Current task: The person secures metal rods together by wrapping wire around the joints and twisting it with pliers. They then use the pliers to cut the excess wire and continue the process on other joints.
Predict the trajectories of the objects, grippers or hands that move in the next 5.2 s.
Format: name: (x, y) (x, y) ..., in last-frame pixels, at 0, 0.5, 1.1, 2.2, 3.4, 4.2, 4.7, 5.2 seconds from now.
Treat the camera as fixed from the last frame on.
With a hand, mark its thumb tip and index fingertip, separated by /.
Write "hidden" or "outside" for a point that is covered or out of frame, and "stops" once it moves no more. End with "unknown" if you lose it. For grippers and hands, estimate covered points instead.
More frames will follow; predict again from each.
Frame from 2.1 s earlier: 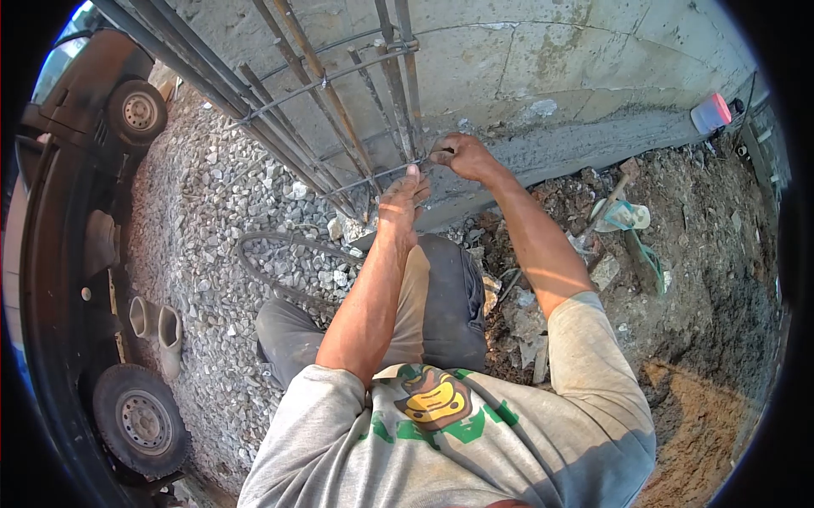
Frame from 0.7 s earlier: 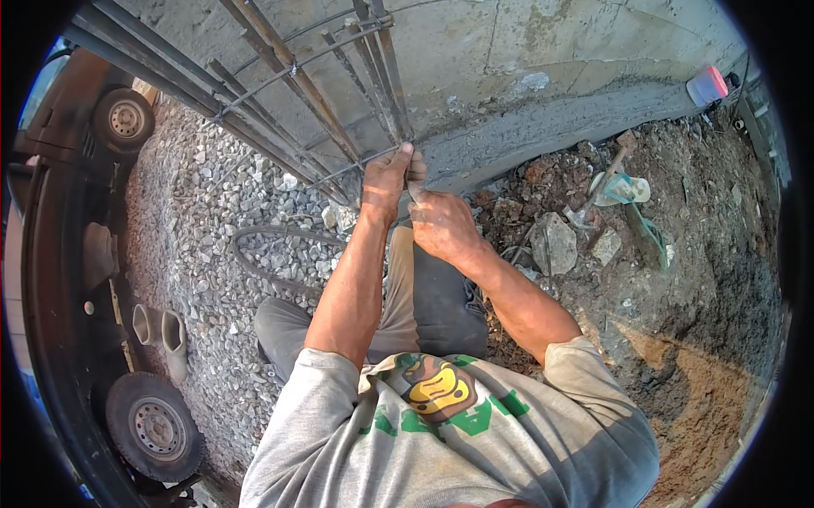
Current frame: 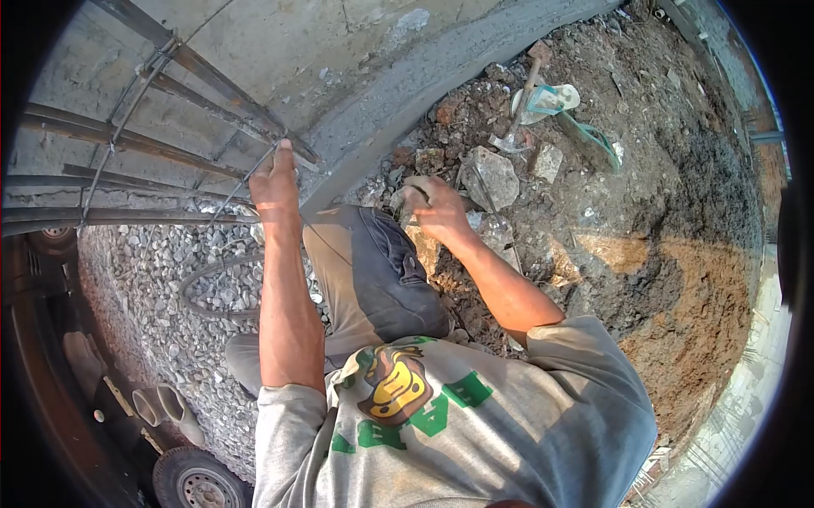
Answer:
long-handled steel pliers: (485, 188) (472, 183) (453, 185) (322, 211) (299, 215) (328, 207) (340, 206) (324, 210)
thin tie wire: (313, 231) (299, 246) (303, 256) (305, 275) (303, 281) (375, 286) (383, 260) hidden
left hand: (287, 141)/(293, 163) (288, 141)/(293, 169) (291, 139)/(275, 156) (272, 172)/(263, 162) (275, 169)/(264, 168) (317, 144)/(322, 162) (315, 140)/(335, 164) (308, 146)/(326, 163)
right hand: (412, 190)/(413, 181) (455, 205)/(471, 197) (447, 205)/(453, 202) (354, 240)/(355, 239) (319, 224)/(321, 244) (359, 225)/(364, 236) (363, 247)/(383, 227) (360, 225)/(364, 247)

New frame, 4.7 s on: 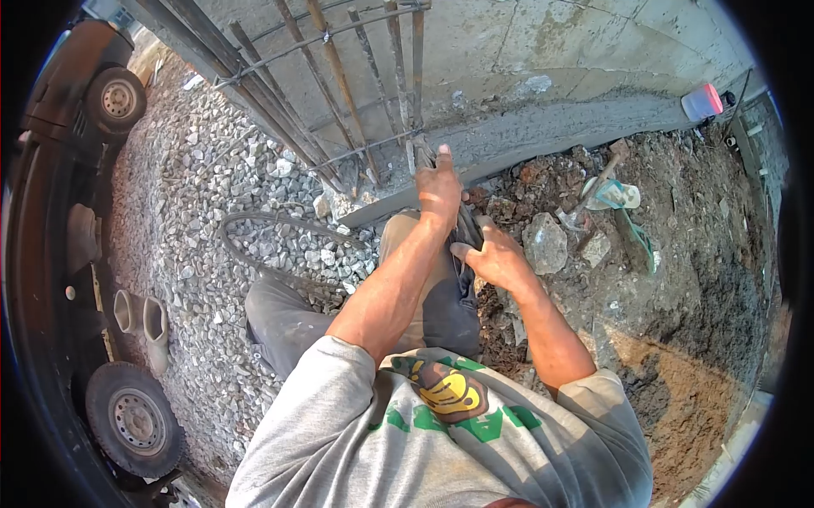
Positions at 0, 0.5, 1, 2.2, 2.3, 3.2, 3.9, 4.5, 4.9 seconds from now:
long-handled steel pliers: (455, 206) (451, 203) (453, 199) (480, 154) (473, 177) (467, 121) (476, 164) (473, 134) (455, 126)
left hand: (443, 145)/(451, 172) (443, 146)/(450, 168) (450, 157)/(449, 177) (458, 151)/(463, 155) (460, 145)/(468, 149) (426, 165)/(429, 169) (464, 123)/(479, 132) (471, 142)/(469, 151) (432, 176)/(433, 183)
right hand: (450, 250)/(467, 242) (460, 229)/(450, 251) (461, 235)/(455, 248) (503, 177)/(506, 184) (493, 201)/(492, 215) (498, 115)/(481, 99) (498, 197)/(504, 216) (511, 143)/(504, 125) (478, 129)/(463, 110)

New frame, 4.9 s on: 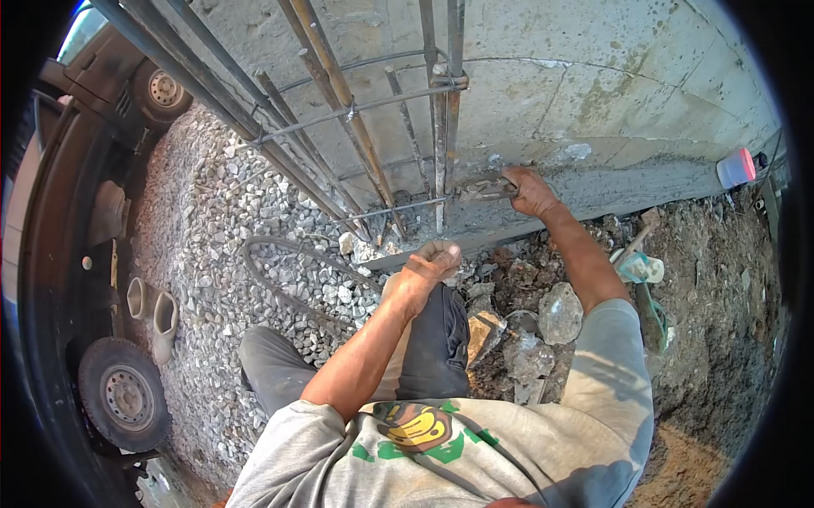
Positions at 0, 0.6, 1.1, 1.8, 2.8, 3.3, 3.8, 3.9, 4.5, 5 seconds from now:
long-handled steel pliers: (488, 189) (500, 248) (511, 235) (509, 249) (485, 258) (484, 269) (505, 305) (512, 308) (558, 338) (558, 338)
thin tie wire: hidden hidden hidden hidden hidden hidden (480, 283) (490, 290) (502, 266) (537, 74)
left hand: (454, 247)/(455, 251) (494, 199)/(506, 216) (487, 185)/(502, 209) (488, 197)/(498, 223) (484, 222)/(486, 240) (471, 231)/(475, 236) (482, 270)/(477, 273) (490, 273)/(488, 280) (493, 256)/(492, 262) (432, 134)/(429, 111)
right hand: (511, 195)/(499, 173) (511, 278)/(515, 289) (534, 257)/(542, 237) (517, 283)/(540, 260) (488, 295)/(496, 296) (481, 291)/(497, 281) (495, 333)/(491, 312) (499, 337)/(496, 315) (524, 280)/(516, 267) (602, 141)/(593, 115)

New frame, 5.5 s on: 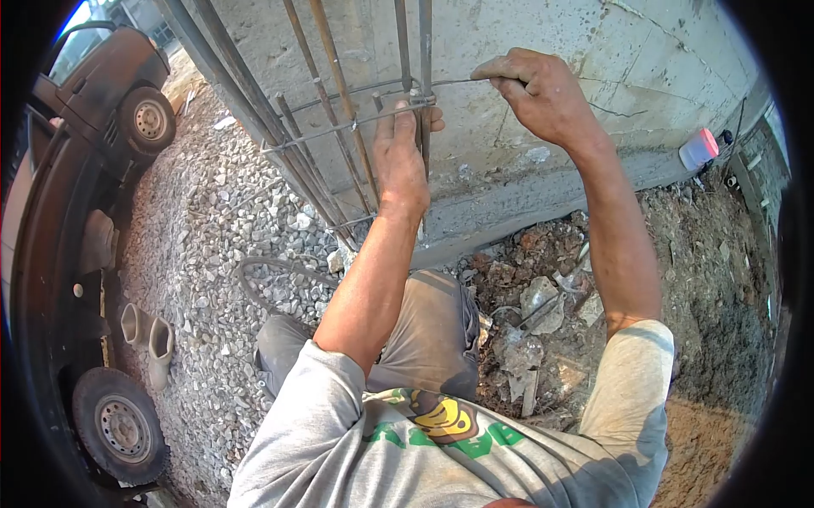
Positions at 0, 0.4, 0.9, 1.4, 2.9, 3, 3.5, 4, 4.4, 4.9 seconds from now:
long-handled steel pliers: (542, 310) (542, 310) (542, 310) (542, 310) (542, 310) (542, 310) (542, 310) (547, 305) (601, 231) (515, 147)
thin tie wire: (455, 81) (456, 112) (438, 103) (431, 100) (438, 96) (443, 94) (428, 165) (427, 140) (447, 139) (439, 128)
left hand: (402, 108)/(420, 103) (405, 110)/(422, 106) (405, 112)/(409, 95) (391, 105)/(409, 102) (426, 101)/(425, 93) (428, 101)/(428, 95) (424, 100)/(425, 94) (426, 100)/(426, 91) (428, 102)/(425, 99) (447, 140)/(444, 128)
right hand: (503, 79)/(483, 74) (491, 129)/(477, 124) (441, 107)/(434, 100) (437, 100)/(435, 101) (457, 100)/(459, 92) (463, 89)/(466, 88) (479, 176)/(472, 187) (519, 313)/(541, 319) (593, 254)/(594, 251) (554, 206)/(544, 162)

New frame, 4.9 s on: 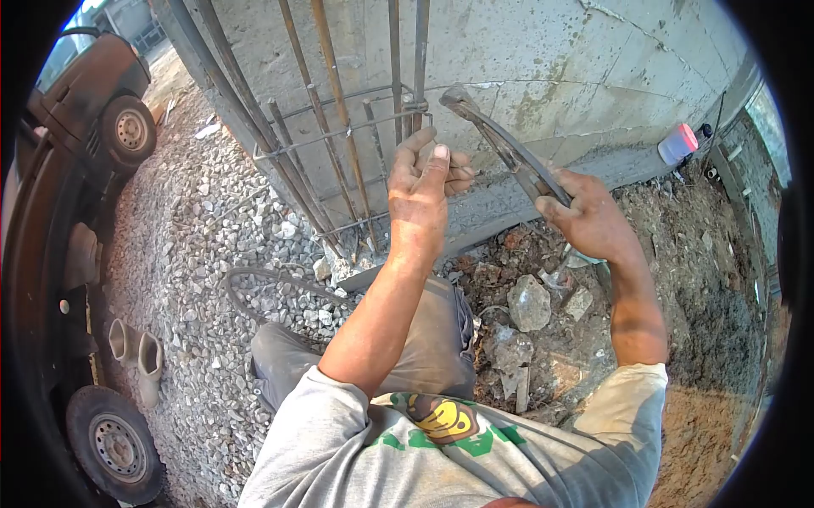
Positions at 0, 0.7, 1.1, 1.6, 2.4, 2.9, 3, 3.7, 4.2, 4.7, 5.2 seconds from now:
long-handled steel pliers: (506, 150) (483, 166) (464, 191) (468, 181) (481, 164) (485, 164) (486, 162) (493, 153) (470, 183) (462, 179) (461, 169)
thin tie wire: (431, 133) (471, 250) hidden hidden hidden hidden hidden hidden hidden hidden hidden
left hand: (440, 145)/(435, 133) (434, 155)/(427, 144) (466, 149)/(458, 149) (462, 126)/(468, 161) (456, 123)/(485, 147) (470, 124)/(494, 156) (482, 128)/(505, 158) (476, 113)/(498, 134) (478, 147)/(491, 164) (466, 153)/(466, 169) (471, 154)/(461, 162)
right hand: (543, 205)/(532, 164) (520, 212)/(509, 166) (500, 232)/(470, 263) (468, 237)/(488, 215) (501, 197)/(522, 163) (510, 206)/(525, 176) (526, 206)/(537, 183) (526, 204)/(548, 165) (480, 239)/(490, 252) (470, 234)/(485, 230) (456, 251)/(478, 219)

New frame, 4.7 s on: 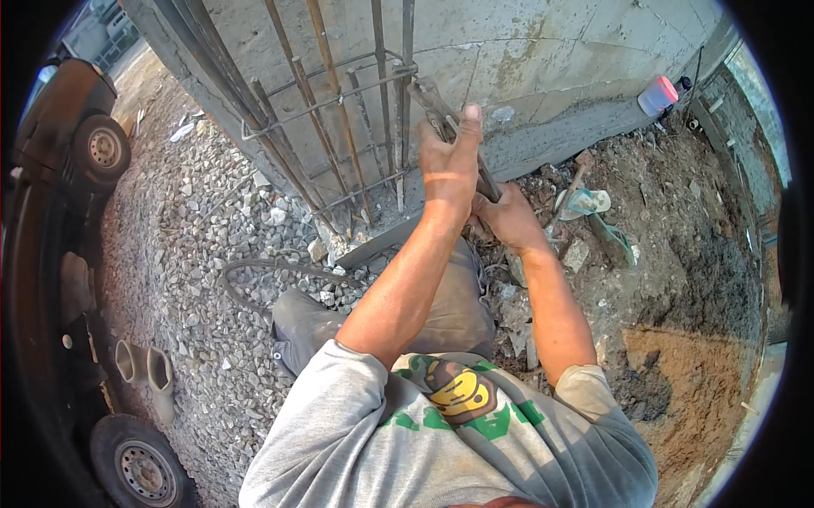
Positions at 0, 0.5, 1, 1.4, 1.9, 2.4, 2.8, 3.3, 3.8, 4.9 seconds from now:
long-handled steel pliers: (455, 137) (452, 129) (447, 195) (464, 251) (526, 244) (536, 240) stops
thin tie wire: hidden hidden hidden (453, 215) (445, 228) (438, 236) (424, 216) (412, 195) (410, 199) (397, 236)
left hand: (460, 110)/(459, 127) (464, 111)/(452, 121) (424, 138)/(443, 146) (452, 206)/(467, 215) (441, 204)/(444, 215) (417, 217)/(421, 224) (384, 212)/(388, 212) (386, 200)/(387, 201) (396, 208)/(397, 209) (395, 215)/(393, 212)
right hand: (469, 191)/(483, 186) (458, 209)/(476, 176) (460, 226)/(443, 232) (464, 258)/(465, 261) (545, 237)/(517, 222) (470, 235)/(460, 234) (458, 217)/(453, 215) (443, 197)/(432, 190) (430, 201)/(421, 194) (402, 239)/(396, 234)

